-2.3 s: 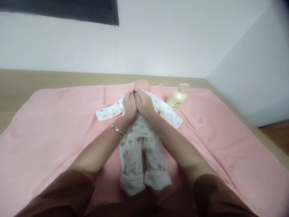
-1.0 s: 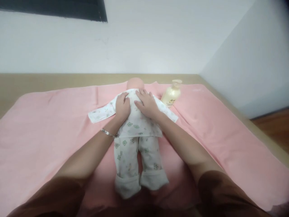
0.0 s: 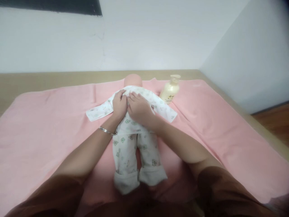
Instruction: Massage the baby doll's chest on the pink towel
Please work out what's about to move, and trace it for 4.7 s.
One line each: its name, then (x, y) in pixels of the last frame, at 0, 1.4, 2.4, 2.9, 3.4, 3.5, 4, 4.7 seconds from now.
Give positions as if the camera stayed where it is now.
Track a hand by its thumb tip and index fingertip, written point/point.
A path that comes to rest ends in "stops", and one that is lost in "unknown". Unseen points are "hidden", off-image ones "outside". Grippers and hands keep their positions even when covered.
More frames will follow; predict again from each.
left hand: (124, 97)/(127, 91) (131, 96)/(130, 91) (128, 93)/(128, 91) (129, 93)/(128, 91) (129, 96)/(132, 97) (127, 95)/(129, 96) (132, 98)/(133, 97) (128, 96)/(130, 97)
right hand: (129, 105)/(127, 97) (137, 97)/(139, 95) (135, 98)/(136, 94) (134, 96)/(136, 90) (134, 97)/(135, 95) (135, 101)/(133, 99) (136, 93)/(139, 91) (135, 98)/(136, 90)

